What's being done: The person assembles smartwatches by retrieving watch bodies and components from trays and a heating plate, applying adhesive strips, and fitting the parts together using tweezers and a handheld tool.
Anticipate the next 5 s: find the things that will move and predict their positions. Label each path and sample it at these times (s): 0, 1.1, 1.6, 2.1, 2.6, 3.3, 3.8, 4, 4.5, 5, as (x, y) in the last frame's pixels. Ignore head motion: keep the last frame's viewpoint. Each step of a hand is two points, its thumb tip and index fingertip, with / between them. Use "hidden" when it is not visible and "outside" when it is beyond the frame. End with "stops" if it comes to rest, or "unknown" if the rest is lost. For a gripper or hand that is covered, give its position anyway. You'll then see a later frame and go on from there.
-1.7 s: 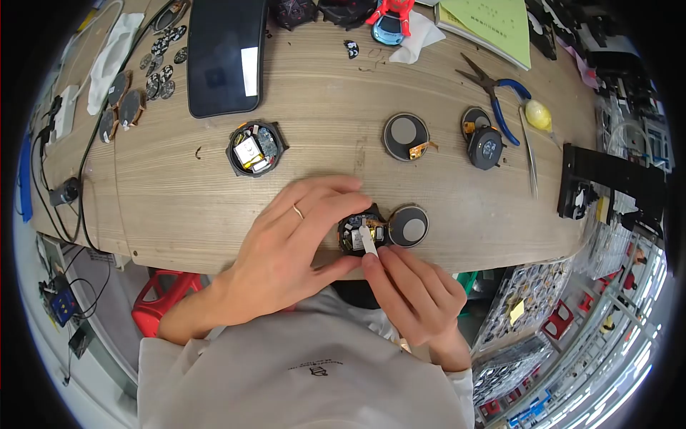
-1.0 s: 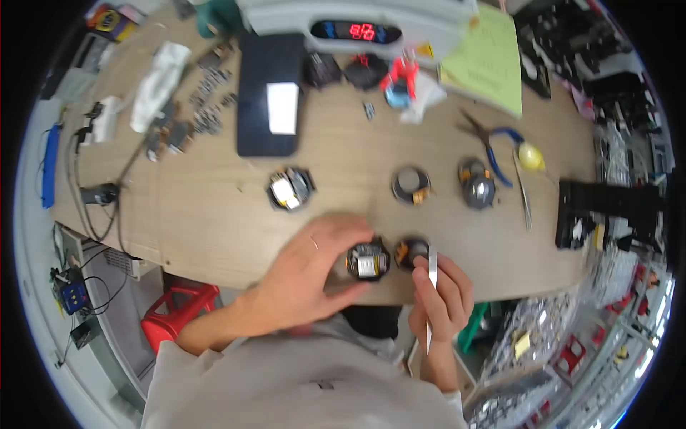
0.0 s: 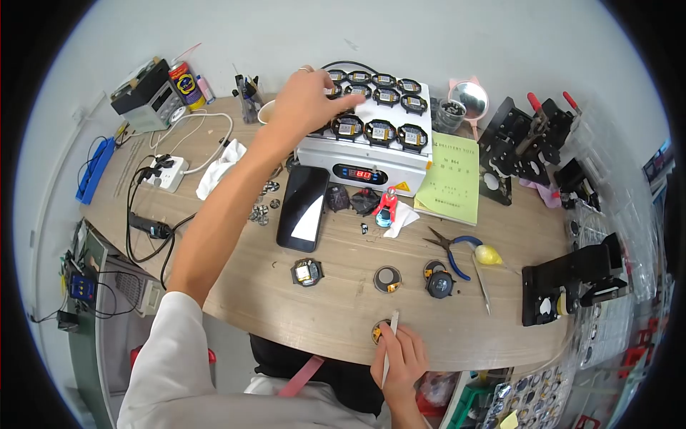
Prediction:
round watch display with flex cable: (382, 331) (418, 335) stops
black smartwatch body: (434, 271) hidden (351, 311) (348, 323) (351, 325) (342, 321) (387, 98) (394, 111) (397, 114) (386, 125)
round dark watch display: (439, 284) hidden (367, 333) (372, 339) stops
flat metal pry tool: (390, 345) (439, 351) (403, 361) (364, 361) (351, 363) (407, 356) (406, 367) (406, 368) (430, 379) (477, 278)
left hand: (353, 97)/(327, 89) (434, 299)/(458, 272) (348, 330)/(356, 293) (337, 342)/(353, 298) (337, 344)/(353, 310) (342, 338)/(342, 299) (392, 113)/(408, 76) (395, 118)/(414, 87) (394, 122)/(402, 109) (391, 131)/(395, 112)
right hand: (385, 338)/(385, 326) (428, 346)/(429, 333) (393, 355)/(393, 341) (362, 353)/(361, 341) (360, 349)/(359, 340) (401, 341)/(398, 324) (406, 350)/(405, 332) (407, 351)/(406, 334) (430, 349)/(434, 329) (473, 324)/(473, 297)

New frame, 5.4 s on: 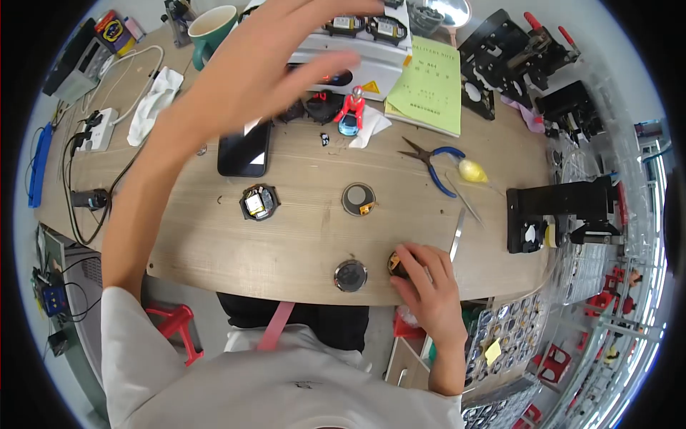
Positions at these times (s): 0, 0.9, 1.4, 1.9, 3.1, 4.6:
round dark watch display: (350, 276) (354, 200) (515, 302) (541, 325) hidden hidden
round watch display with flex cable: (358, 198) (364, 186) hidden hidden hidden hidden
black smartwatch body: (258, 202) (258, 202) (258, 202) hidden (256, 202) (313, 203)
flat metal pry tool: (458, 234) (458, 234) (458, 234) (458, 234) (458, 234) (349, 279)
left hand: (350, 64)/(368, 15) (249, 200)/(258, 183) (229, 190)/(242, 179) (360, 241)/(367, 241) (250, 227)/(238, 187) (304, 221)/(328, 177)
right hand: (391, 285)/(397, 250) (351, 217)/(351, 187) (517, 305)/(537, 295) (552, 316)/(553, 319) (544, 307)/(549, 297) (341, 319)/(340, 292)

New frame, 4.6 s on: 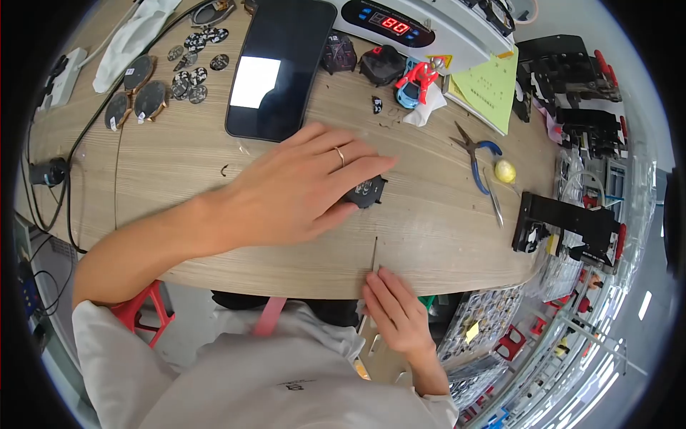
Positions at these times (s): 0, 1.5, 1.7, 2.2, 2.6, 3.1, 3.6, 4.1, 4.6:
black smartwatch body: (363, 190) (356, 208) (356, 208) (357, 213) (356, 222) (347, 223) (344, 229) hidden hidden
flat metal pry tool: (373, 268) (459, 339) (438, 216) stops
yellow-handled blade tool: (505, 172) (505, 172) (505, 172) (503, 185) (471, 261) (436, 275) (405, 280) (413, 272) (409, 286)
small round black sensor cover: (364, 189) (359, 210) (359, 210) (360, 216) (358, 222) (347, 223) (342, 232) hidden hidden
left hand: (343, 208)/(393, 163) (305, 188)/(317, 189) (337, 298)/(338, 301) (328, 226)/(391, 203) (326, 239)/(396, 189) (330, 239)/(390, 187) (326, 239)/(380, 196) (315, 248)/(368, 206) (318, 248)/(369, 208)
right hand: (360, 310)/(366, 284) (447, 354)/(450, 339) (439, 252)/(438, 227) (514, 174)/(511, 173) (464, 261)/(474, 230) (417, 279)/(428, 239) (410, 285)/(381, 251) (414, 288)/(380, 248) (414, 292)/(380, 247)

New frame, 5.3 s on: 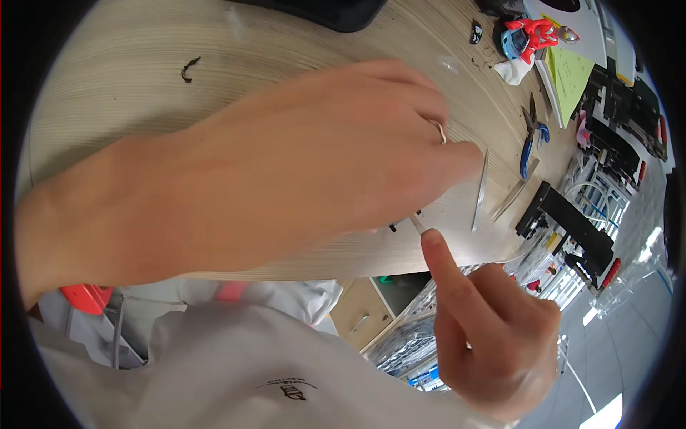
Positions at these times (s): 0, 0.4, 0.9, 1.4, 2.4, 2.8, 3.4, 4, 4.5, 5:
black smartwatch body: hidden hidden hidden hidden (394, 214) (403, 201) (408, 198) (409, 201) (396, 232) (383, 259)
yellow-handled blade tool: (422, 227) (524, 301) (402, 220) (451, 345) (405, 234) (476, 302) (474, 270) (462, 255) (425, 296) (418, 301)
left hand: (356, 214)/(442, 176) (361, 209)/(435, 178) (380, 201)/(417, 178) (388, 201)/(420, 178) (368, 196)/(417, 175) (369, 200)/(425, 170) (375, 213)/(437, 173) (376, 216)/(440, 176) (373, 273)/(398, 232) (358, 277)/(395, 238)
right hand: (472, 299)/(436, 231) (469, 270)/(442, 237) (501, 286)/(447, 222) (462, 268)/(434, 238) (461, 295)/(432, 230) (445, 303)/(434, 233) (429, 265)/(419, 230) (418, 260)/(409, 225) (384, 287)/(379, 266) (372, 281)/(372, 265)

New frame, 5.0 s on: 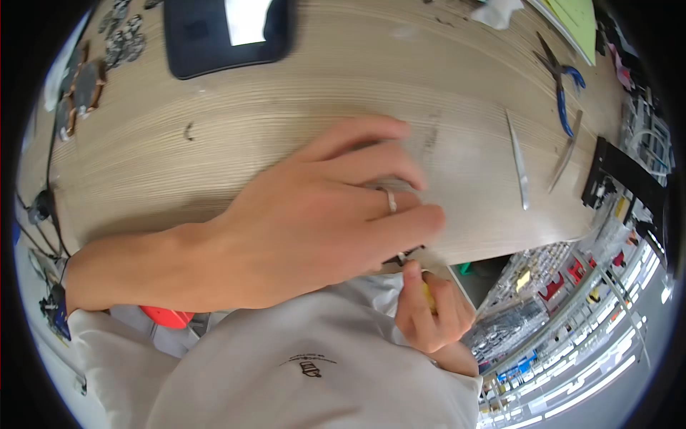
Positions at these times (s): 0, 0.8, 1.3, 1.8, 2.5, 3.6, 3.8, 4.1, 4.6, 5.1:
black smartwatch body: (403, 251) (399, 242) (398, 244) (400, 247) (417, 233) (417, 233) (417, 233) (423, 233) hidden hidden
yellow-handled blade tool: (428, 294) (421, 286) (403, 262) (413, 256) (432, 243) (504, 261) (503, 289) (451, 288) (439, 266) (454, 271)
small round black sensor cover: hidden (397, 243) (398, 245) (389, 276) (408, 223) hidden hidden hidden hidden hidden
left hand: (379, 271)/(409, 227) (370, 267)/(408, 230) (366, 269)/(409, 228) (366, 266)/(408, 225) (385, 251)/(422, 209) unknown
right hand: (415, 274)/(407, 258) (408, 267)/(400, 253) (403, 264)/(406, 253) (388, 272)/(391, 262) (439, 254)/(436, 237) (490, 234)/(516, 201) (463, 257)/(492, 254) (426, 258)/(435, 248) (424, 244)/(425, 228) (429, 243)/(436, 232)

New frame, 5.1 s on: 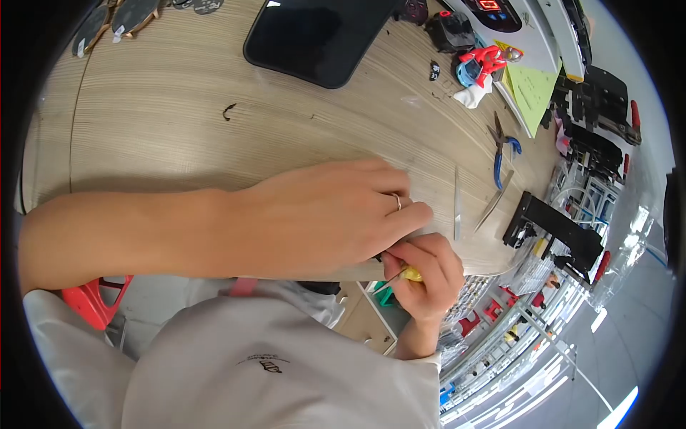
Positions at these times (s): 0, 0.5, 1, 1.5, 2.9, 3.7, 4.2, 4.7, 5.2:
black smartwatch body: hidden hidden hidden (380, 255) (400, 201) (417, 173) (414, 182) (399, 189) (405, 161)
flat metal pry tool: (458, 204) (458, 204) (458, 204) hidden (459, 210) (481, 172) (473, 190) (458, 185) (436, 167)
yellow-handled blade tool: (411, 275) (443, 281) (404, 275) (481, 194) (521, 215) stops
left hand: (365, 256)/(414, 220) (361, 257)/(418, 222) (367, 249)/(408, 221) (362, 247)/(393, 222) (373, 240)/(415, 186) (392, 204)/(425, 142) (398, 209)/(415, 139) (381, 224)/(396, 150) (391, 211)/(429, 129)
right hand: (383, 258)/(396, 246) (400, 265)/(430, 255) (386, 258)/(395, 245) (394, 144)/(419, 126) (454, 204)/(466, 198) (445, 178)/(453, 151) (430, 188)/(451, 164) (418, 197)/(426, 163) (436, 172)/(450, 158)

